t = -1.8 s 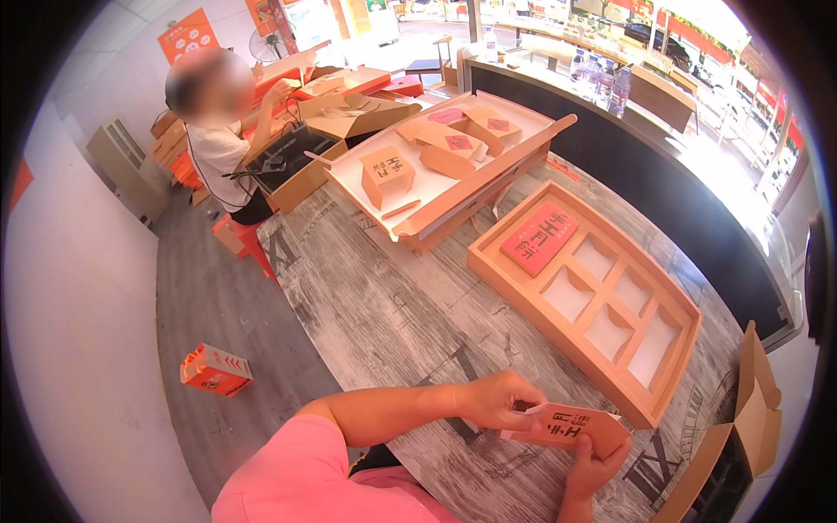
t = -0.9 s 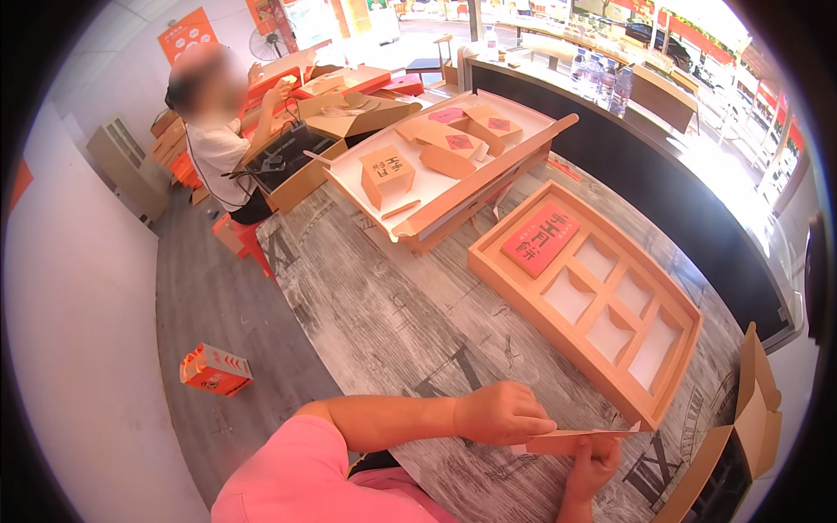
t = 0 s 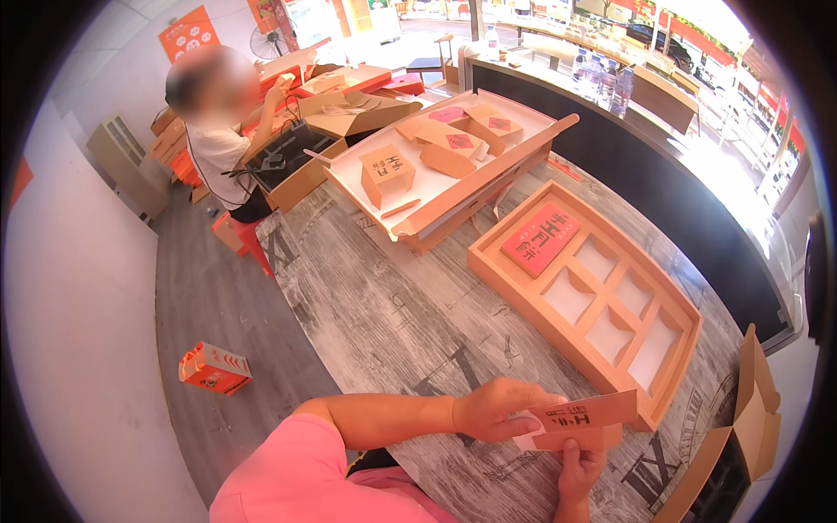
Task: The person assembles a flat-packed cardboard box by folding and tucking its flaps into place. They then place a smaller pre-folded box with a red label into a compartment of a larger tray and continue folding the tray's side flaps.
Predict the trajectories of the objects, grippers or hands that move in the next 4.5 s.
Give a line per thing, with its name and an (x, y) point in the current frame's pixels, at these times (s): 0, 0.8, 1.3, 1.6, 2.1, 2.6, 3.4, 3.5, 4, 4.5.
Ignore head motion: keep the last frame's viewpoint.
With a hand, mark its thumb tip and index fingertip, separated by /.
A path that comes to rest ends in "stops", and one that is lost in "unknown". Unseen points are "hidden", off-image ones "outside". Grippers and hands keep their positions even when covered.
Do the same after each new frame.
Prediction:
small brown carton with black characters: (575, 420) (578, 427) (578, 421) (579, 418) (578, 419) (579, 419) (575, 411) (571, 403) (437, 149) (418, 149)
left hand: (539, 428)/(564, 403) (536, 420)/(561, 406) (537, 416)/(555, 402) (537, 414)/(554, 400) (537, 415)/(553, 401) (537, 414)/(554, 398) (526, 412)/(543, 403) (525, 404)/(540, 397) (418, 186)/(407, 161) (516, 257)/(515, 211)

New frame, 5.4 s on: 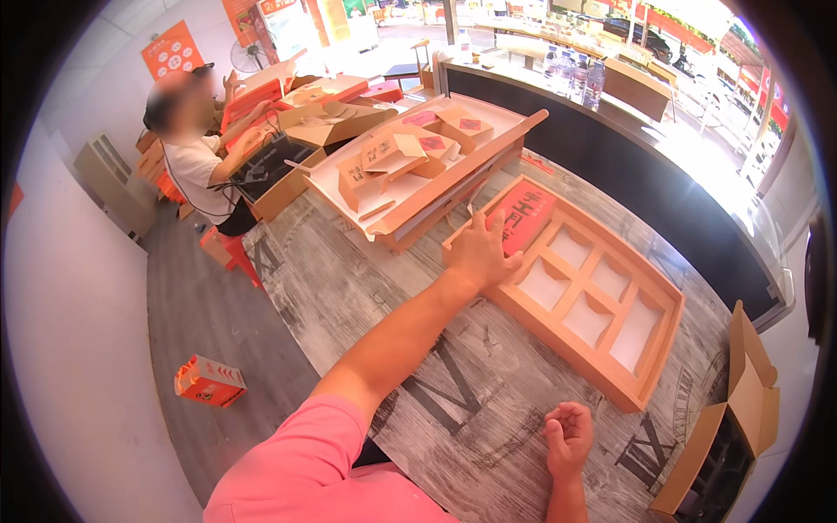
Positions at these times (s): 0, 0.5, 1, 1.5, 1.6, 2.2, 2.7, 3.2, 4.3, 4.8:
brown box with red label: (522, 220) (572, 310) (556, 390) (568, 376) (565, 375) (553, 375) (545, 371) stops
left hand: (517, 256)/(497, 211) (520, 346)/(536, 294) (508, 348)/(527, 367) (517, 366)/(532, 330) (514, 362)/(528, 326) (500, 361)/(511, 331) (497, 350)/(505, 328) (498, 343)/(505, 325) (507, 344)/(512, 320) (503, 322)/(510, 308)
right hand: (550, 420)/(561, 406) (565, 420)/(570, 402) (571, 435)/(603, 397) (586, 416)/(603, 396) (591, 415)/(600, 397) (594, 413)/(595, 394) (585, 412)/(591, 393) (577, 414)/(598, 387) (590, 415)/(612, 392) (586, 413)/(614, 390)

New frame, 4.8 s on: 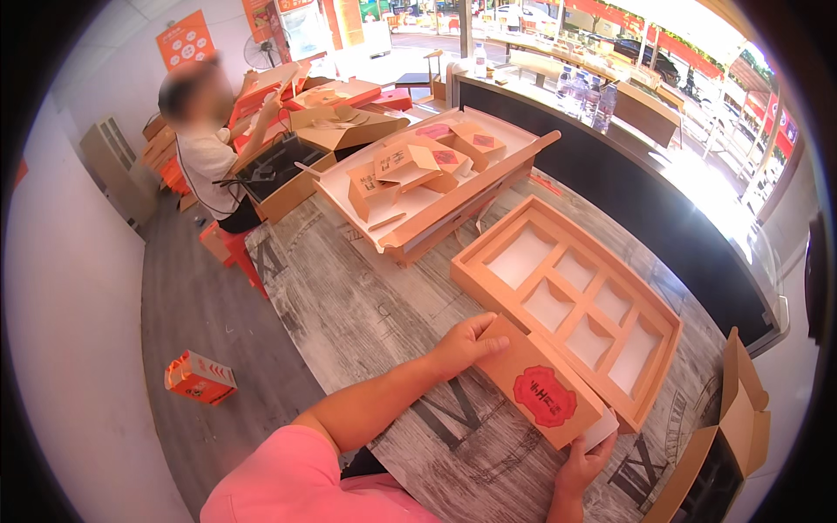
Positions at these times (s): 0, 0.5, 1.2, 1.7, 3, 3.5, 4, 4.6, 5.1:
brown box with red label: (545, 386) (553, 393) (547, 385) (539, 381) (539, 381) (553, 386) (548, 386) (578, 368) (557, 360)
left hand: (507, 341)/(513, 327) (501, 396)/(532, 333) (506, 357)/(514, 327) (502, 341)/(506, 323) (505, 353)/(517, 317) (504, 354)/(511, 323) (502, 351)/(511, 307) (505, 338)/(498, 293) (510, 383)/(511, 370)
right hand: (582, 432)/(610, 411) (600, 433)/(611, 414) (581, 432)/(611, 408) (569, 431)/(602, 406) (567, 429)/(584, 409) (526, 457)/(571, 408) (544, 445)/(556, 423) (538, 455)/(561, 423) (505, 469)/(536, 428)

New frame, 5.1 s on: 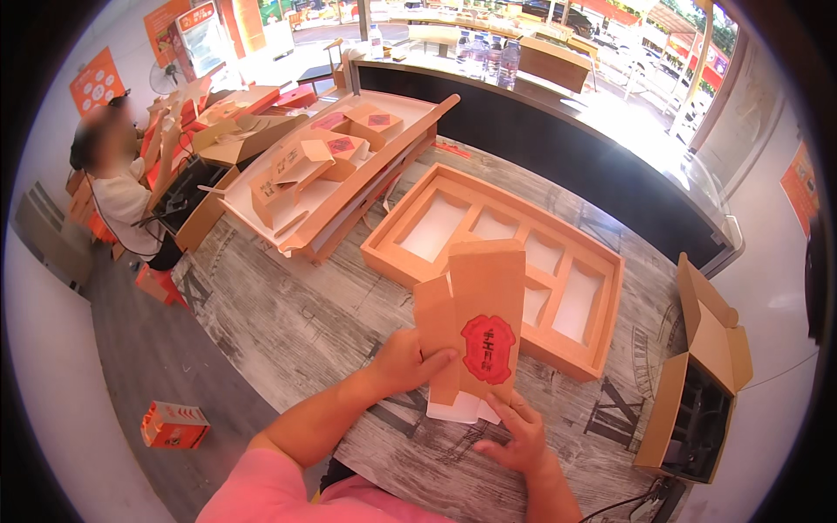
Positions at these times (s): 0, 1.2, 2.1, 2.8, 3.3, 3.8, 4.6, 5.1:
brown box with red label: (472, 331) (320, 70) (376, 137) (371, 142) (371, 142) (371, 142) hidden hidden
cardboard divider insert: (534, 271) (534, 271) (534, 271) (522, 267) (528, 238) (394, 89) (334, 135) (334, 135)
left hand: (450, 357)/(449, 344) (297, 114)/(295, 105) (385, 186)/(388, 160) (411, 285)/(440, 250) (410, 230)/(443, 194) (331, 141)/(326, 119) outside/(515, 516) outside
right hand: (470, 444)/(489, 397) (496, 407)/(520, 363) (494, 405)/(506, 375) (493, 402)/(498, 380) stops

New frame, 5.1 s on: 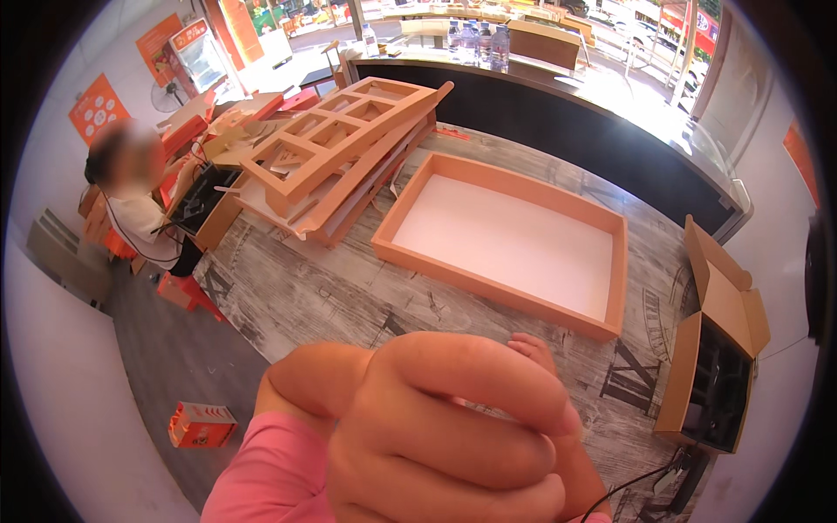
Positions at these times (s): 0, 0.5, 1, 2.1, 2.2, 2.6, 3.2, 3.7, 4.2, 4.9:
large cardboard tray with white base: (505, 245) (511, 241) (541, 270) (546, 239) (551, 227) (546, 183) (546, 197) (543, 183) (544, 180) (544, 188)
left hand: (549, 500)/(532, 515) (409, 268)/(407, 236) (468, 398)/(489, 354) (500, 369)/(502, 361) (499, 372)/(498, 359) (480, 351)/(465, 340) (487, 352)/(476, 334) (484, 355)/(470, 339) (480, 348)/(466, 342) (486, 346)/(471, 335)
right hand: (505, 366)/(510, 345) (501, 364)/(505, 342) (523, 353)/(542, 326) (554, 343)/(580, 317) (550, 347)/(587, 320) (512, 378)/(574, 331) (520, 372)/(577, 329) (502, 386)/(568, 335) (498, 389)/(565, 338) (506, 381)/(565, 332)

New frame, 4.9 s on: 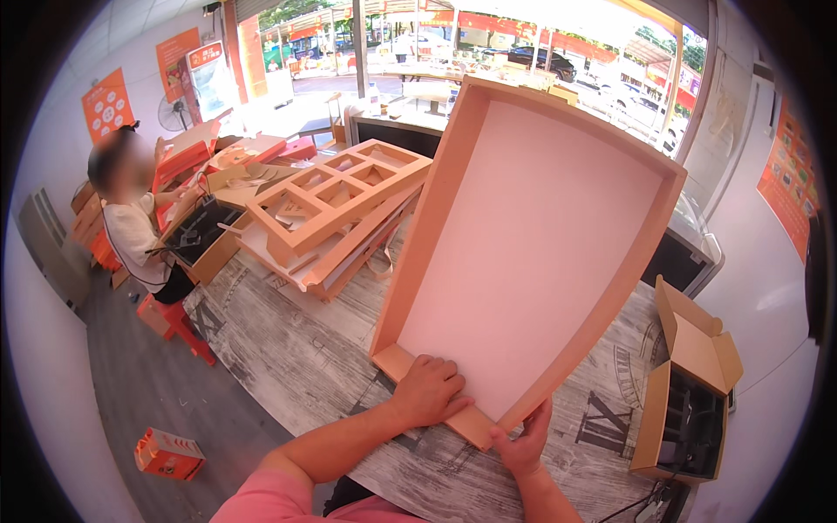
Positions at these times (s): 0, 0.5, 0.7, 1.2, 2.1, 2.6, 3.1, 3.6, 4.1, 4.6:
large cardboard tray with white base: (526, 259) (524, 279) (521, 293) (506, 326) (535, 332) (518, 319) (497, 312) (528, 305) (526, 350) (509, 372)
left hand: (468, 400)/(454, 390) (471, 402)/(456, 388) (468, 403)/(454, 394) (473, 405)/(462, 403) (448, 394)/(448, 388) (459, 415)/(449, 395) (439, 385)/(429, 379) (422, 332)/(422, 317) (445, 358)/(441, 353) (451, 369)/(460, 348)
right hand: (487, 431)/(541, 386) (497, 421)/(548, 381) (509, 408)/(550, 377) (552, 390)/(560, 372) (563, 390)/(565, 372) (505, 401)/(536, 375) (563, 379)/(576, 353) (592, 368)/(594, 356) (489, 406)/(497, 370) (464, 455)/(468, 445)

